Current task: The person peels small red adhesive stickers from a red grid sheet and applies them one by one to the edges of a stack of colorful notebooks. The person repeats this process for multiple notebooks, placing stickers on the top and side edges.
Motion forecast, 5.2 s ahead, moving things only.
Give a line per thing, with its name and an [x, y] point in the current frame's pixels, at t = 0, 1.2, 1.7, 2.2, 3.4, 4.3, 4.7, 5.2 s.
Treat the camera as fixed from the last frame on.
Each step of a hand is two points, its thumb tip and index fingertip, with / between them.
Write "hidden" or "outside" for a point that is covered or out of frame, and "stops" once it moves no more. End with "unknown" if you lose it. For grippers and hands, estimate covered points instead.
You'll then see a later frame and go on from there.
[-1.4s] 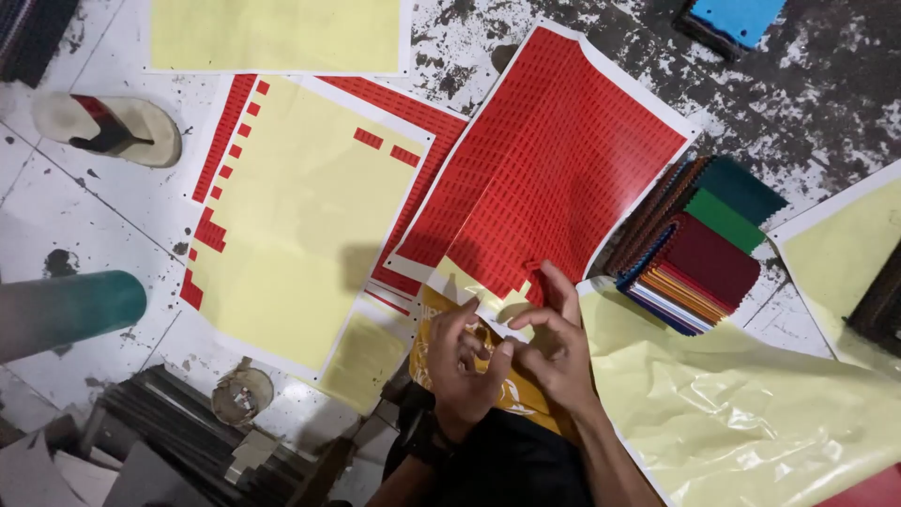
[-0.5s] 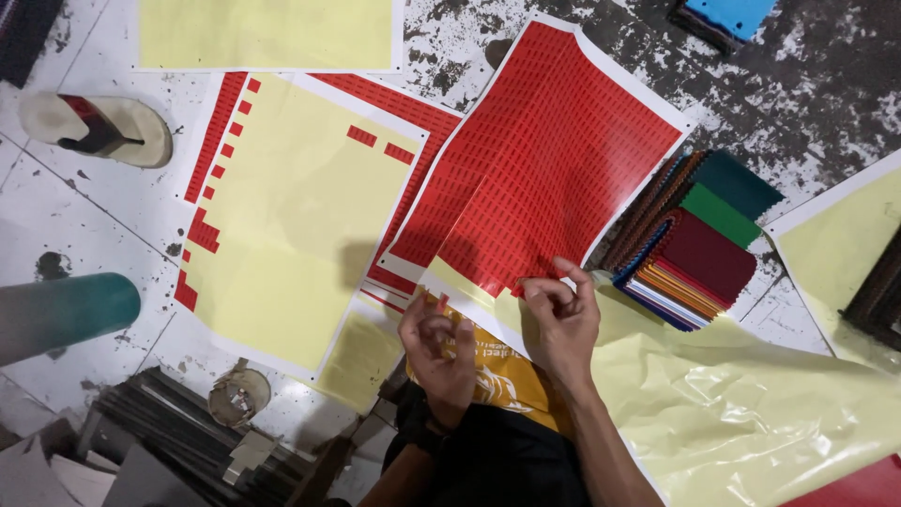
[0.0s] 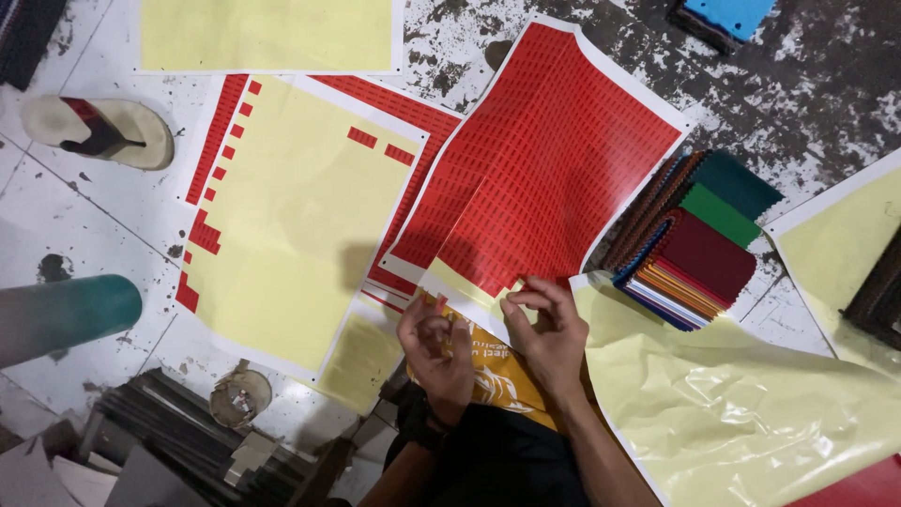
left hand: [459, 320]/[423, 297] [464, 322]/[446, 305] [497, 324]/[464, 285] [468, 313]/[427, 284] [465, 304]/[417, 279] [468, 303]/[430, 280] stops
right hand: [503, 308]/[527, 282] [491, 294]/[504, 287] [510, 344]/[500, 325] [481, 296]/[490, 283] [483, 277]/[491, 269] [473, 298]/[488, 273] [474, 284]/[496, 258] [477, 286]/[483, 271]

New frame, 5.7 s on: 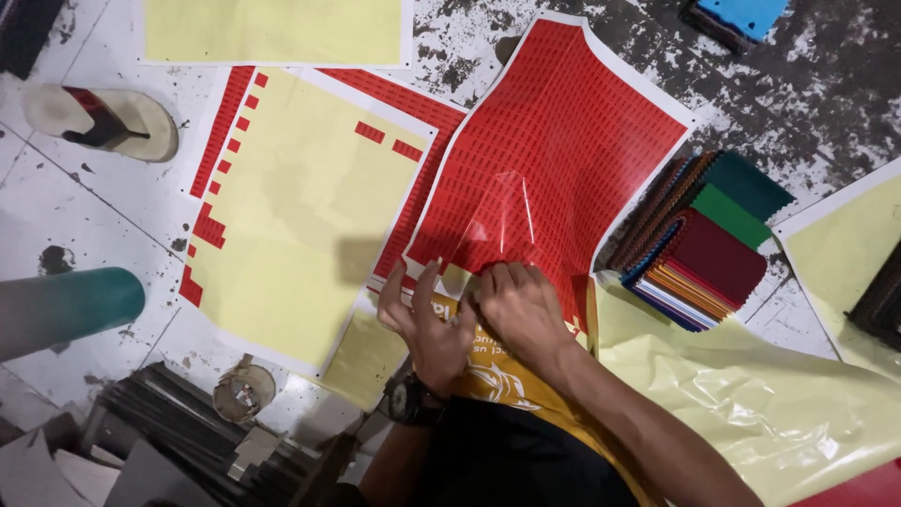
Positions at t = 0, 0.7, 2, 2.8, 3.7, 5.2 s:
left hand: [466, 287]/[435, 264] [464, 291]/[422, 259] [422, 307]/[381, 279] [400, 329]/[385, 297] [400, 316]/[388, 289] [386, 306]/[418, 270]
right hand: [492, 291]/[491, 289] [491, 293]/[498, 290] [500, 328]/[496, 330] [447, 389]/[444, 382] [476, 297]/[489, 275] [487, 297]/[497, 283]

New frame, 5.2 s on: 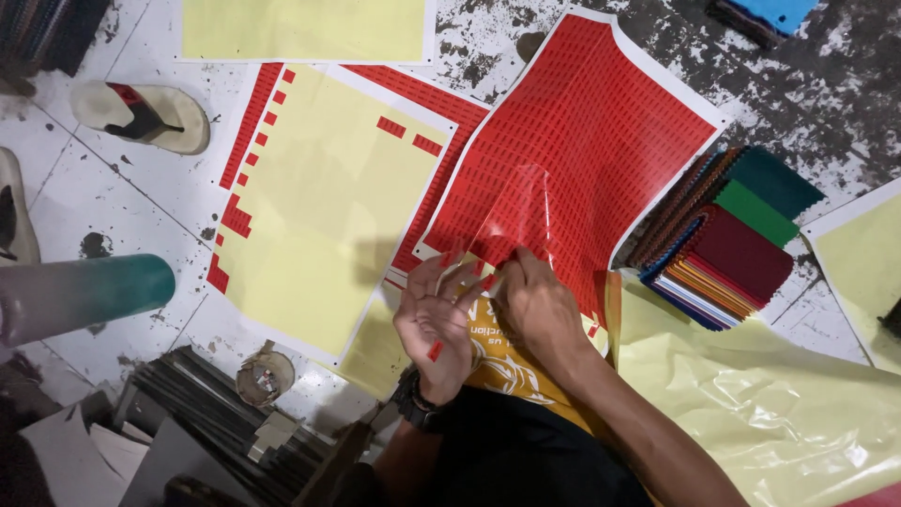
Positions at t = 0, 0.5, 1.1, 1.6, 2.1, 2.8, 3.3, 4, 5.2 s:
small red sticker: [435, 351] [461, 346] [435, 343] [427, 347] [419, 340] [422, 334] [419, 334] [421, 332] [421, 326]
small red sticker: hidden hidden [449, 346] [441, 347] [433, 342] [435, 337] [432, 336] [433, 333] [434, 328]
left hand: [406, 293]/[438, 260] [426, 288]/[422, 253] [410, 278]/[443, 244] [393, 287]/[425, 253] [385, 284]/[412, 249] [387, 278]/[413, 249] [385, 280]/[410, 249] [389, 278]/[416, 251] [394, 275]/[423, 249]
right hand: [505, 291]/[515, 277] [478, 357]/[471, 349] [494, 373]/[492, 360] [496, 374]/[481, 361] [553, 315]/[548, 305] [555, 316]/[549, 305] [551, 317]/[546, 305] [500, 279]/[505, 261] [497, 280]/[505, 253]

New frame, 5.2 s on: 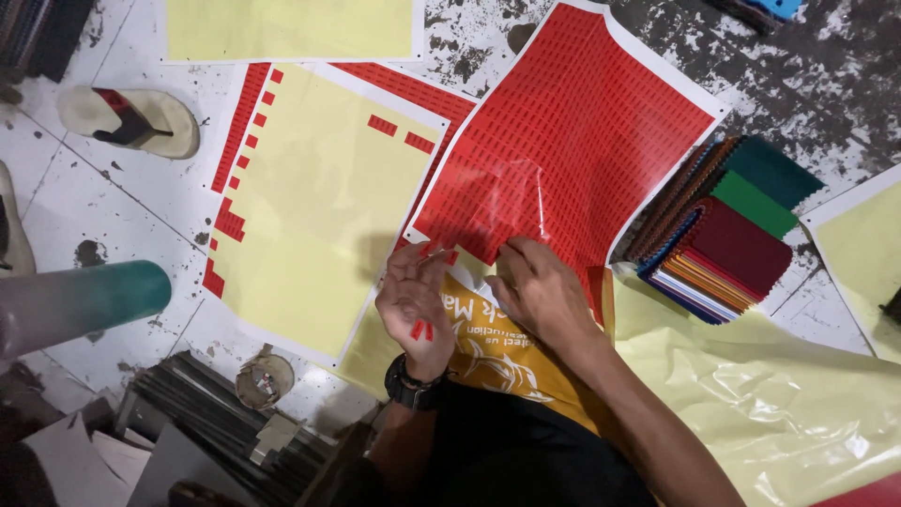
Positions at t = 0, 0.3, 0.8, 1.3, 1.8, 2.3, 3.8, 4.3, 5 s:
small red sticker: [417, 330] [416, 330] [418, 329] [418, 329] [417, 327] [414, 326] [413, 346] [501, 331] hidden
small red sticker: [429, 331] [428, 332] [431, 332] [431, 330] [428, 330] [427, 328] [430, 345] [511, 343] hidden
small red sticker: hidden hidden hidden hidden hidden hidden [447, 353] [516, 361] hidden
left hand: [387, 279]/[416, 252] [386, 278]/[414, 252] [387, 278]/[418, 253] [386, 277]/[417, 253] [383, 278]/[420, 255] [383, 275]/[417, 253] [366, 297]/[388, 259] [511, 259]/[550, 248] [780, 282]/[789, 326]
right hand: [493, 279]/[501, 252] [494, 275]/[500, 254] [500, 273]/[500, 257] [493, 281]/[497, 260] [507, 275]/[505, 263] [500, 271]/[501, 266] [460, 379]/[455, 357] [576, 377]/[568, 356] [822, 344]/[803, 333]

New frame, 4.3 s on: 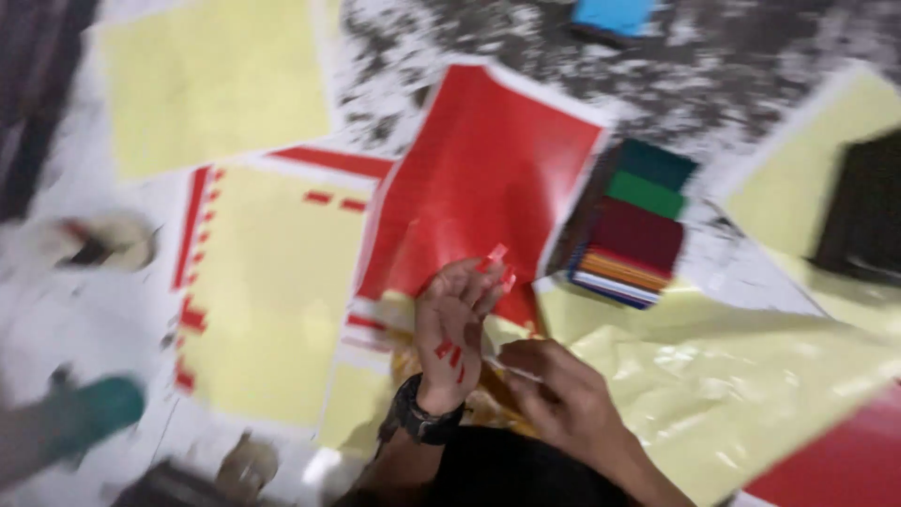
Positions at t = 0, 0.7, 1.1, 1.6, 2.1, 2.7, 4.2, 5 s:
multicolored fabric swatch book: [631, 225] [631, 225] [631, 225] [631, 225] [631, 225] [631, 225] [656, 225] [657, 222]
small red sticker: hidden [721, 295] [738, 271] [694, 145] [667, 145] [665, 145] hidden hidden
small red sticker: hidden hidden [744, 236] [678, 139] [657, 153] hidden [614, 133] [658, 150]
left hand: [441, 280]/[477, 264] [685, 258]/[711, 296] [715, 233]/[729, 267] [647, 136]/[661, 106] [638, 140]/[655, 123] [629, 144]/[650, 133] [607, 149]/[640, 119] [627, 159]/[669, 129]
right hand: [512, 378]/[503, 359] [739, 308]/[724, 301] [749, 283]/[737, 285] [711, 159]/[702, 157] [684, 157]/[675, 154] [677, 155]/[672, 154] [687, 157]/[691, 164] [670, 159]/[664, 159]

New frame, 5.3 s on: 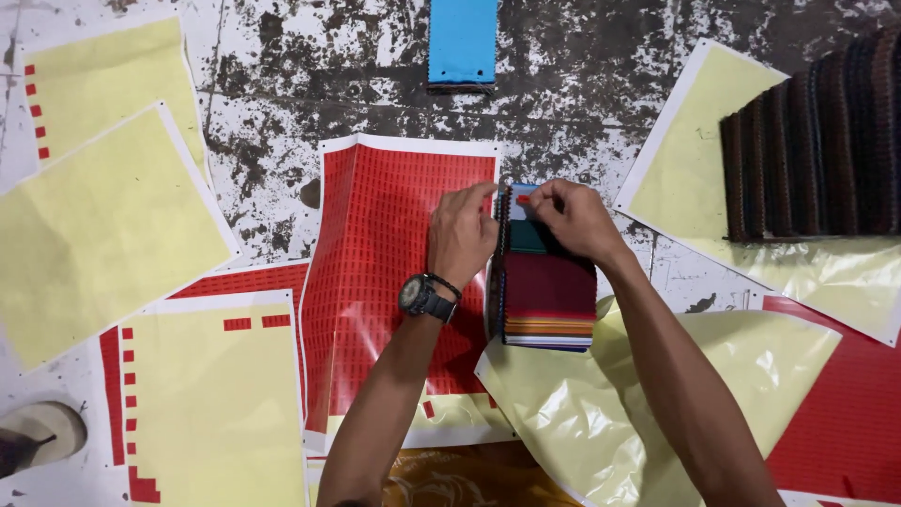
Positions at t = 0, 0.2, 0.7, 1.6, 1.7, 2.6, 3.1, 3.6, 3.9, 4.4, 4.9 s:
small red sticker: hidden hidden hidden hidden hidden hidden hidden [515, 221] [519, 222] [523, 200] [524, 202]
left hand: [482, 220]/[494, 189] [483, 220]/[498, 202] [499, 217]/[516, 202] [490, 215]/[510, 186] [490, 216]/[510, 185] [496, 212]/[518, 203] [468, 215]/[475, 189] [494, 207]/[516, 180] [499, 205]/[522, 180] [484, 216]/[502, 206] [500, 215]/[520, 208]
right hand: [536, 204]/[530, 204] [532, 204]/[527, 205] [536, 203]/[537, 183] [528, 219]/[524, 215] [528, 221]/[527, 217] [525, 212]/[526, 201] [548, 200]/[548, 206] [532, 228]/[529, 221] [532, 228]/[531, 224] [536, 203]/[530, 203] [544, 208]/[540, 187]

